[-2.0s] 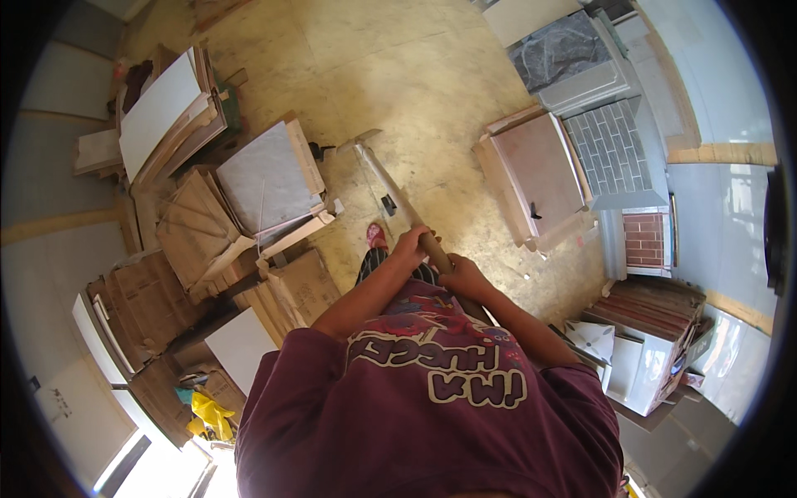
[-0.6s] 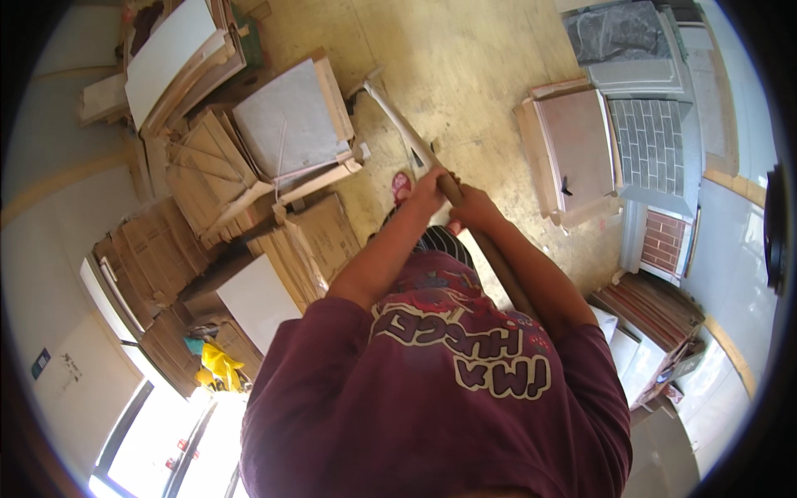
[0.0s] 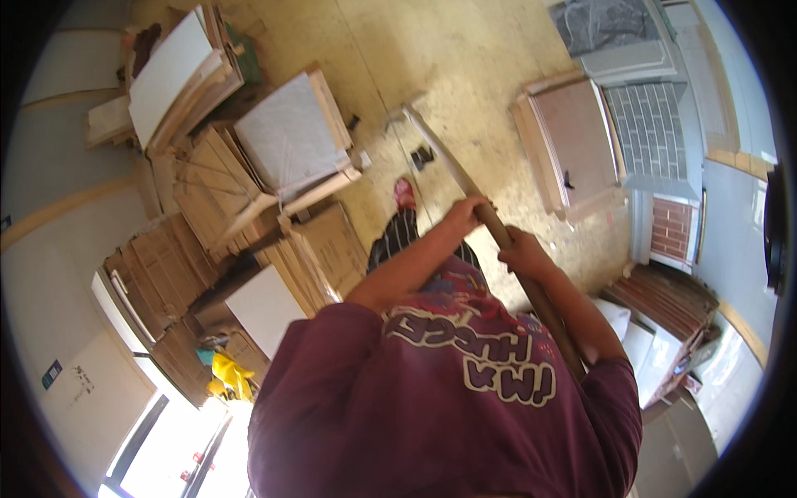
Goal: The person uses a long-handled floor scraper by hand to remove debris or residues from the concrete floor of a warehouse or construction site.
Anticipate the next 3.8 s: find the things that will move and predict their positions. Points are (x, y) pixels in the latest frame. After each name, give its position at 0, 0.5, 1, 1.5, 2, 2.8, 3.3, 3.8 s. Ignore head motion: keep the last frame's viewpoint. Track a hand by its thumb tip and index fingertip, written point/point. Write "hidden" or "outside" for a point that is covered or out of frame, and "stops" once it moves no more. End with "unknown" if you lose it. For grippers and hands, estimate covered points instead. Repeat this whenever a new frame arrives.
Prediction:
long-handled metal shovel: (461, 178) (430, 172) (428, 181) (430, 185) (455, 211) (497, 250) (479, 251) (509, 273)
black L-shaped plastic corner piece: (352, 123) (352, 123) (352, 123) (352, 123) (419, 175) hidden hidden hidden
left hand: (483, 198)/(485, 198) (449, 185)/(452, 185) (445, 189)/(447, 189) (447, 195)/(447, 194) (473, 219)/(475, 220) (508, 276)/(508, 275) (490, 265)/(491, 264) (510, 296)/(509, 299)
right hand: (504, 255)/(503, 240) (472, 242)/(470, 227) (465, 243)/(469, 235) (468, 249)/(470, 239) (490, 275)/(493, 265) (512, 330)/(516, 320) (501, 322)/(507, 310) (513, 350)/(515, 340)

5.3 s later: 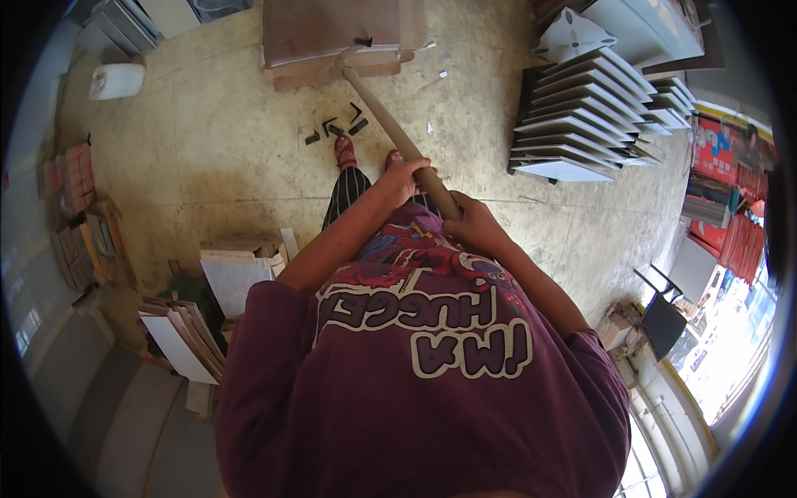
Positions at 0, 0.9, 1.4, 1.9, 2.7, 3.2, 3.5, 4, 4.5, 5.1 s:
long-handled metal shovel: (392, 129) (397, 139) (408, 123) (382, 145) (390, 124) (370, 152) (361, 164) (389, 156) (372, 173) (384, 158)
left hand: (426, 161)/(428, 163) (437, 170)/(437, 173) (438, 141)/(437, 144) (417, 162)/(415, 164) (421, 140)/(421, 142) (410, 170)/(412, 174) (404, 181)/(407, 182) (426, 177)/(429, 178) (414, 188)/(415, 191) (431, 170)/(430, 177)
right hand: (449, 226)/(447, 207) (448, 230)/(446, 216) (443, 191)/(441, 185) (426, 212)/(421, 201) (421, 189)/(422, 182) (420, 221)/(416, 210) (421, 230)/(418, 220) (433, 227)/(430, 218) (424, 232)/(416, 229) (436, 211)/(431, 214)

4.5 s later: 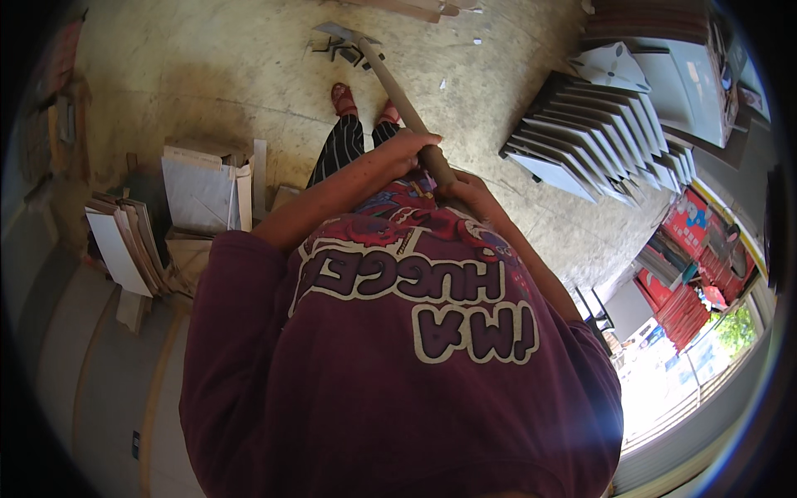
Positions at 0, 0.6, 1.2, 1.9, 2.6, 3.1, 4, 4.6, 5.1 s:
long-handled metal shovel: (403, 108) (422, 98) (419, 105) (450, 110) (481, 134) (459, 112) (430, 93) (402, 60) (383, 27)
bunch of black plastic corner pieces: (345, 51) (345, 51) (345, 51) (345, 51) (345, 51) (343, 49) (323, 44) (304, 48) (282, 57)
left hand: (439, 139)/(436, 143) (463, 129)/(456, 135) (460, 141)/(457, 148) (492, 139)/(488, 142) (520, 156)/(516, 159) (493, 126)/(491, 130) (489, 107)/(487, 111) (476, 66)/(477, 72) (447, 20)/(449, 23)
right hand: (447, 189)/(434, 183) (465, 173)/(455, 174) (451, 186)/(446, 183) (501, 201)/(495, 195) (549, 213)/(538, 215) (533, 179)/(521, 182) (516, 154)/(509, 153) (510, 102)/(506, 105) (492, 31)/(491, 36)

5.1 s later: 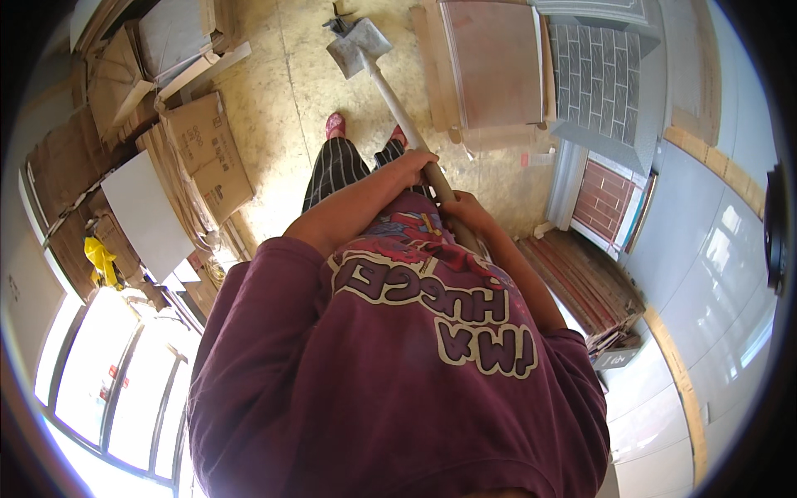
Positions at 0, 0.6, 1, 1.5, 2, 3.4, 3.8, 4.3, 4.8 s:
long-handled metal shovel: (398, 115) (402, 107) (382, 82) (375, 46) (373, 12) outside outside outside outside
bunch of black plastic corner pieces: (337, 24) (331, 24) (314, 10) outside outside outside outside outside outside
left hand: (437, 158)/(436, 159) (455, 156)/(452, 158) (439, 124)/(437, 126) (443, 86)/(442, 90) (440, 34)/(440, 39) outside outside outside outside
right hand: (444, 208)/(440, 207) (463, 204)/(456, 203) (445, 167)/(439, 167) (455, 116)/(452, 121) (458, 49)/(457, 57) outside outside outside outside

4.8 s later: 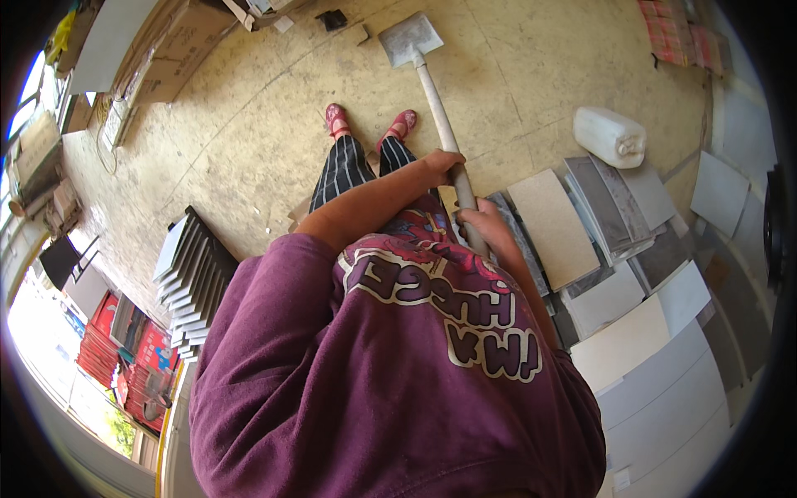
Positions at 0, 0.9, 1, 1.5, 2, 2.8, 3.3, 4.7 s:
long-handled metal shovel: (441, 117) (389, 109) (388, 108) (377, 96) (372, 88) (373, 90) (381, 98) (288, 110)
bunch of black plastic corner pieces: (331, 20) (329, 21) (329, 20) (322, 6) outside (328, 4) (327, 10) (184, 125)
left hand: (466, 160)/(464, 160) (423, 148)/(420, 150) (423, 148)/(419, 150) (410, 134)/(407, 134) (405, 131)/(401, 129) (406, 136)/(403, 133) (427, 159)/(423, 157) (344, 99)/(347, 100)
right hand: (462, 215)/(461, 213) (428, 198)/(427, 197) (428, 198)/(426, 196) (414, 182)/(411, 177) (421, 201)/(424, 195) (421, 198)/(430, 190) (448, 225)/(455, 217) (370, 126)/(370, 112)

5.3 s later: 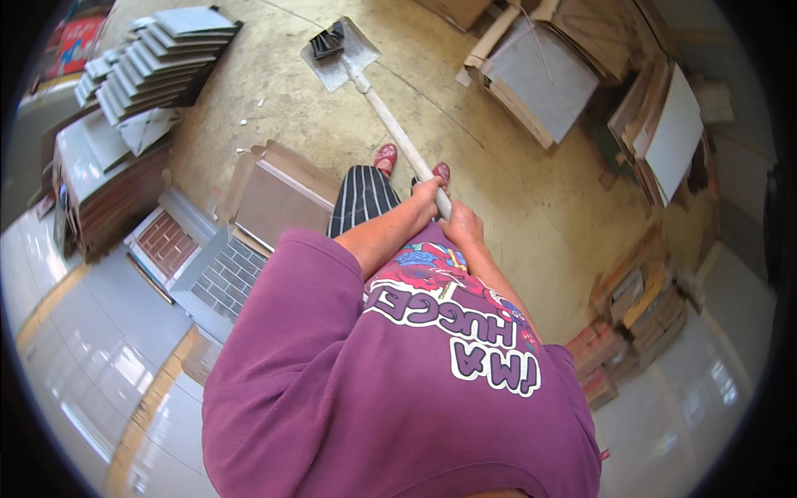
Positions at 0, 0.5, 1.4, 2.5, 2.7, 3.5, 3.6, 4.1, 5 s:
long-handled metal shovel: (401, 138) (384, 153) (348, 224) (342, 260) (343, 262) (354, 257) (355, 254) (359, 203) (371, 127)
bunch of black plastic corner pieces: (326, 44) (291, 86) (271, 206) (289, 256) (285, 242) stops
left hand: (445, 182)/(443, 184) (450, 181)/(448, 179) (408, 208)/(410, 211) (363, 239)/(366, 242) (362, 241)/(365, 244) (378, 235)/(381, 237) (379, 233)/(382, 235) (389, 188)/(394, 189) (417, 134)/(419, 136)
right hand: (443, 222)/(454, 212) (460, 223)/(469, 210) (426, 241)/(431, 227) (386, 261)/(384, 246) (384, 264)/(384, 250) (403, 262)/(402, 246) (405, 262)/(404, 245) (419, 222)/(421, 215) (424, 177)/(429, 162)

